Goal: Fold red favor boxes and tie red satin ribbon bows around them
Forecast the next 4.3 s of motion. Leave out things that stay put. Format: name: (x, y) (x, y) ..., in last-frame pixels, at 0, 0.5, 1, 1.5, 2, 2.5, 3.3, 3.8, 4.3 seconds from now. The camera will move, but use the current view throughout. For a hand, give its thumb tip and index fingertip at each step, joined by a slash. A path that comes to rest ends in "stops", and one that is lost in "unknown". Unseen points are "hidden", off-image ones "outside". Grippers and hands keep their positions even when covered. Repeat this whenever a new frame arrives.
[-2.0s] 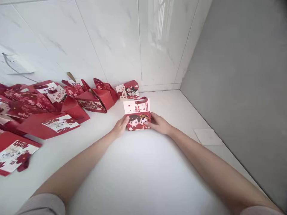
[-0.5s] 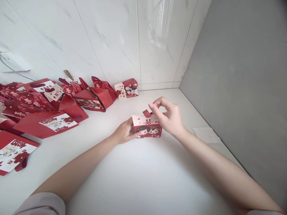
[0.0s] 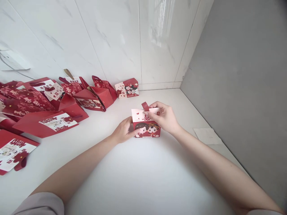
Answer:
red favor box with cartoon couple and white top: (146, 124) (147, 126) (147, 126) (147, 125) (148, 124) (149, 123) (128, 103) stops
left hand: (140, 129)/(140, 118) (140, 131)/(139, 119) (140, 131)/(139, 119) (140, 131)/(140, 117) (140, 131)/(139, 118) (141, 130)/(140, 119) (121, 123)/(123, 113) (15, 182)/outside unknown
right hand: (145, 114)/(150, 112) (146, 115)/(146, 115) (145, 114)/(151, 117) (148, 109)/(147, 115) (149, 107)/(149, 111) (149, 107)/(149, 110) (145, 119)/(147, 110) (146, 124)/(144, 124) (145, 124)/(144, 124)

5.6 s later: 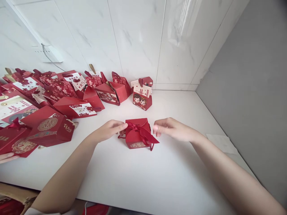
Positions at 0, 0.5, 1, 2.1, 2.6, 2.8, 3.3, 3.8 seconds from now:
red favor box with gold print and cord handles: (138, 134) (145, 137) (163, 130) (191, 124) (186, 128) (185, 128) (190, 127) (189, 124)
red satin ribbon: (139, 130) (144, 126) (157, 117) (187, 95) (188, 98) (187, 99) (184, 98) (201, 82)
left hand: (128, 125)/(125, 134) (109, 109)/(109, 117) (94, 84)/(88, 95) (193, 95)/(181, 101) (197, 100)/(183, 106) (195, 100)/(181, 106) (192, 71)/(204, 99) (201, 84)/(198, 99)

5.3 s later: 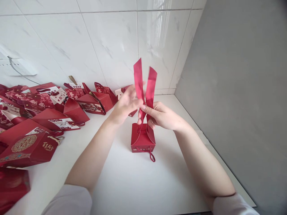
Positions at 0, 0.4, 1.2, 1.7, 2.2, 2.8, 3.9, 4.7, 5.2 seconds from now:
red favor box with gold print and cord handles: (143, 139) (148, 142) (148, 139) (148, 140) (148, 140) (150, 142) (150, 140) (148, 142) (146, 141)
red satin ribbon: (144, 99) (147, 117) (151, 122) (151, 123) (155, 121) (151, 112) (149, 130) (148, 138) (146, 138)
left hand: (143, 103)/(148, 94) (152, 144)/(154, 129) (149, 130)/(150, 129) (148, 128)/(149, 132) (150, 130)/(149, 133) (153, 132)/(155, 123) (151, 130)/(153, 132) (146, 132)/(146, 135) (144, 132)/(145, 136)
right hand: (140, 106)/(142, 121) (140, 105)/(147, 120) (146, 104)/(152, 117) (147, 103)/(153, 115) (153, 99)/(160, 115) (136, 113)/(138, 130) (163, 139)/(162, 142) (155, 132)/(151, 136) (154, 134)/(151, 135)

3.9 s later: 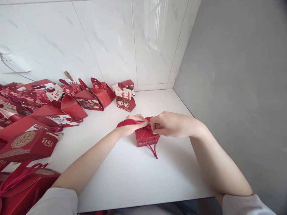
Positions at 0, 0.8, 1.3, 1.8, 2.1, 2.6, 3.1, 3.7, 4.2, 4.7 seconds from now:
red satin ribbon: (146, 124) (145, 132) (143, 132) (143, 131) (143, 130) stops
left hand: (148, 124)/(150, 126) (143, 126)/(143, 129) (140, 126)/(142, 130) (142, 126)/(142, 129) (142, 126)/(143, 129) stops
right hand: (159, 132)/(158, 135) (152, 126)/(148, 129) (150, 128)/(148, 129) (148, 127)/(146, 128) (149, 126)/(148, 128) (150, 125)/(148, 126) (152, 125)/(150, 124) (153, 124)/(153, 123) (153, 122)/(145, 121) (152, 119)/(147, 121)

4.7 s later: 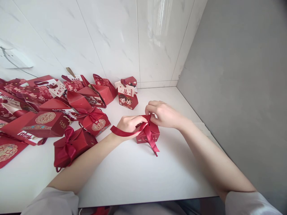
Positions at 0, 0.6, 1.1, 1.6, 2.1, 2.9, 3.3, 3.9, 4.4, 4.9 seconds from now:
left hand: (144, 123)/(147, 124) (144, 124)/(147, 124) (145, 124)/(148, 124) (145, 124)/(148, 124) (145, 124)/(148, 124) (144, 125)/(149, 123) (139, 123)/(139, 124) (133, 122)/(131, 126) (130, 122)/(129, 127) (137, 121)/(134, 127)
right hand: (155, 116)/(150, 118) (166, 107)/(159, 105) (156, 118)/(153, 116) (168, 105)/(163, 106) (169, 107)/(167, 109) (153, 119)/(156, 123) (153, 119)/(163, 123) (156, 120)/(166, 124) (154, 120)/(164, 126) (154, 120)/(163, 126)

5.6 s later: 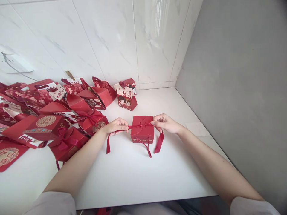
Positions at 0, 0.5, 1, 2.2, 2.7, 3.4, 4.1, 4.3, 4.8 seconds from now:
red satin ribbon: (142, 125) (142, 126) (145, 123) (143, 122) (145, 121) stops
left hand: (130, 128)/(127, 132) (133, 128)/(133, 131) (140, 120)/(140, 124) (144, 123)/(146, 122) (145, 122)/(145, 126) (145, 121)/(145, 124) (144, 121)/(141, 120) stops
right hand: (151, 122)/(160, 128) (151, 124)/(160, 129) (152, 122)/(161, 127) (146, 123)/(142, 122) (145, 123)/(144, 119) (146, 123)/(146, 121) (148, 119)/(148, 121) (147, 119)/(146, 121) (146, 122)/(149, 125)

